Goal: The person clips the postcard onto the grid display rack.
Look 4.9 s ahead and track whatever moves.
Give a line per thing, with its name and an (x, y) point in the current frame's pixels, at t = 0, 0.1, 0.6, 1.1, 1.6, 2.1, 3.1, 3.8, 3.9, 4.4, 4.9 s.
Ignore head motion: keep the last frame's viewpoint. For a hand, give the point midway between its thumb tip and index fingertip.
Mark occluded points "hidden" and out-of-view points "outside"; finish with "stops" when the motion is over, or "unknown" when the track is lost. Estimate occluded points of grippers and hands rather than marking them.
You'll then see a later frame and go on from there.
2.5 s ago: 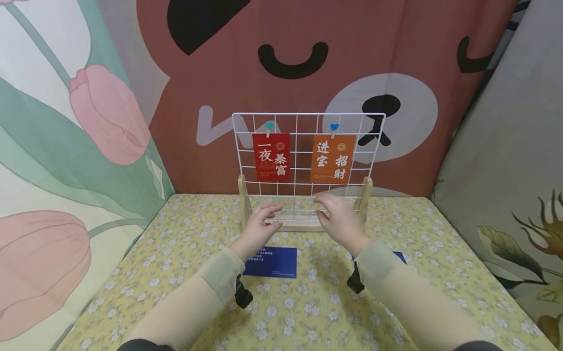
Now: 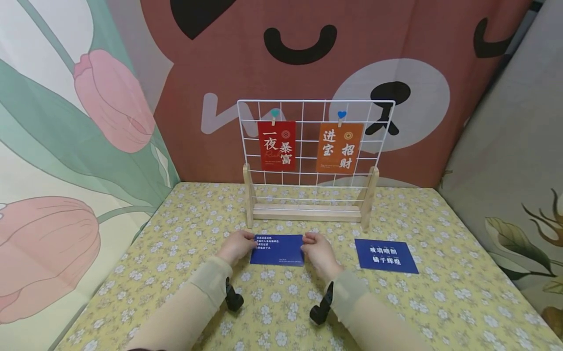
blue postcard with small white text: (277, 250) (277, 249) (278, 246) (278, 244) (280, 236) (279, 236) (269, 233) (254, 217) (251, 217) (242, 216) (245, 215)
left hand: (258, 240) (258, 241) (259, 240) (258, 233) (258, 227) (257, 227) (247, 226) (232, 212) (230, 212) (220, 212) (223, 212)
right hand: (306, 240) (306, 240) (306, 240) (305, 240) (306, 233) (304, 233) (303, 228) (265, 252) (258, 252) (246, 253) (243, 253)

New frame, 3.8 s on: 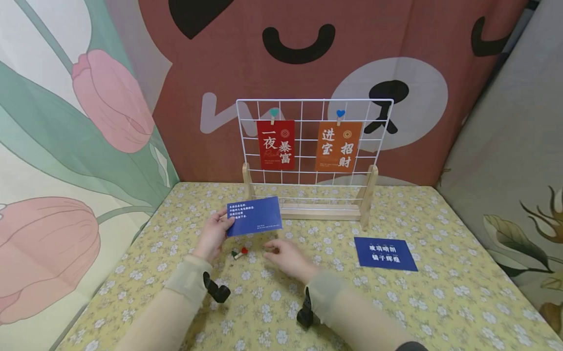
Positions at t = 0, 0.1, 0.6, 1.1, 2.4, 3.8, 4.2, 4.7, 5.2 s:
blue postcard with small white text: (254, 216) (250, 216) (242, 215) (245, 215) (252, 220) (276, 226) (277, 224) (277, 221) (273, 213)
wooden clip with red heart: (242, 253) (242, 253) (242, 253) (242, 252) (274, 248) (317, 234) (313, 233) (311, 229) (309, 219)
left hand: (232, 212) (229, 211) (220, 211) (222, 211) (231, 215) (257, 220) (254, 214) (255, 213) (253, 204)
right hand: (265, 251) (258, 251) (246, 252) (243, 252) (275, 249) (316, 235) (316, 233) (317, 229) (313, 219)

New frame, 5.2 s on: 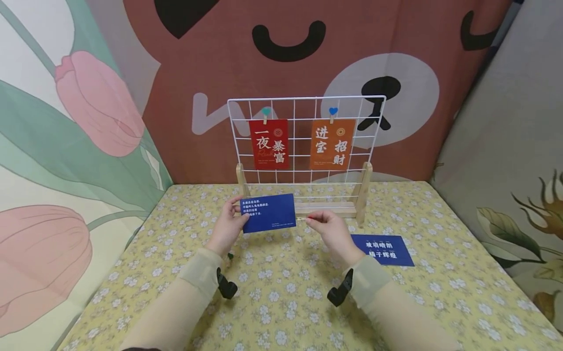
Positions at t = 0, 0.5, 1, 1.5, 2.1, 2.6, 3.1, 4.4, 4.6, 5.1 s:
blue postcard with small white text: (268, 214) (277, 212) (278, 212) (278, 207) (281, 202) (282, 198) (281, 197) stops
wooden clip with red heart: (305, 218) (299, 209) (297, 206) (296, 202) (297, 198) (299, 194) (296, 183) (284, 180) stops
left hand: (248, 205) (257, 203) (258, 200) (260, 201) (261, 195) (263, 193) stops
right hand: (309, 218) (305, 209) (302, 205) (302, 200) (302, 196) (303, 194) (298, 183) (287, 181) stops

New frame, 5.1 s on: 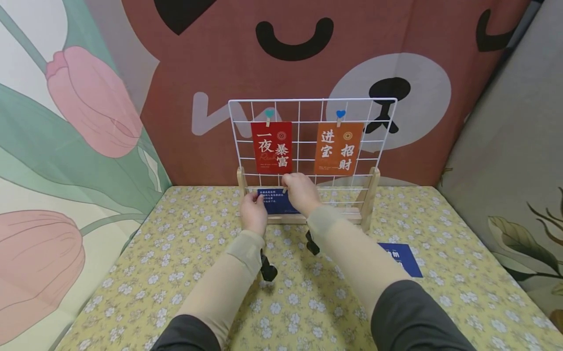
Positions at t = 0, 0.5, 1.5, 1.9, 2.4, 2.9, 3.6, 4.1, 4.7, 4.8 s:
left hand: (262, 194) (262, 194) (267, 200) (274, 207) (292, 217) (310, 228) (332, 239) (350, 248) (367, 258) (368, 260)
right hand: (288, 187) (287, 186) (293, 197) (298, 207) (315, 217) (334, 223) (359, 228) (382, 233) (407, 246) (409, 248)

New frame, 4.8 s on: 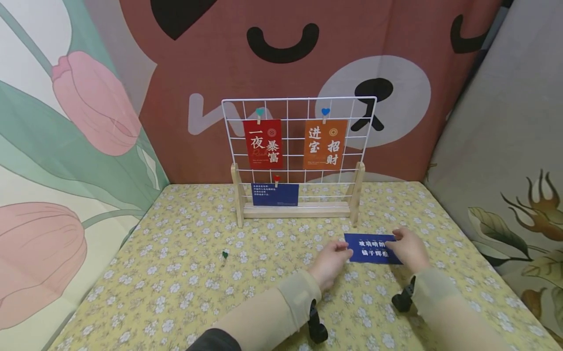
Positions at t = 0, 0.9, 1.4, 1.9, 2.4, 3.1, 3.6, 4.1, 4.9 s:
blue postcard with large white characters: (374, 249) (367, 249) (356, 248) (347, 246) (338, 244) (327, 240) (319, 240) (304, 240) (281, 232)
left hand: (354, 248) (348, 248) (335, 244) (328, 244) (319, 242) (306, 240) (297, 236) (283, 234) (260, 227)
right hand: (394, 238) (387, 245) (376, 244) (366, 242) (359, 238) (353, 235) (345, 235) (331, 233) (308, 228)

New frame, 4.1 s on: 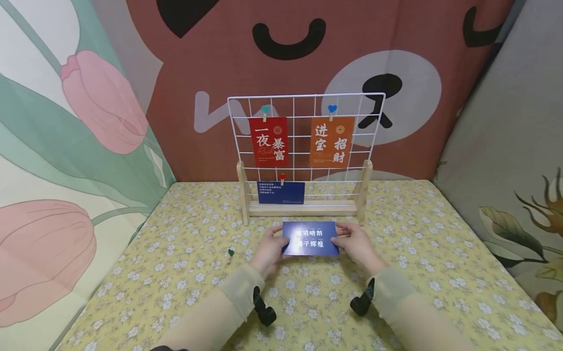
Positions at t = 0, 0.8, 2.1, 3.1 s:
blue postcard with large white characters: (311, 239) (287, 230) (243, 214) (234, 213)
left hand: (289, 233) (266, 225) (219, 212) (210, 213)
right hand: (337, 232) (314, 227) (267, 240) (231, 252)

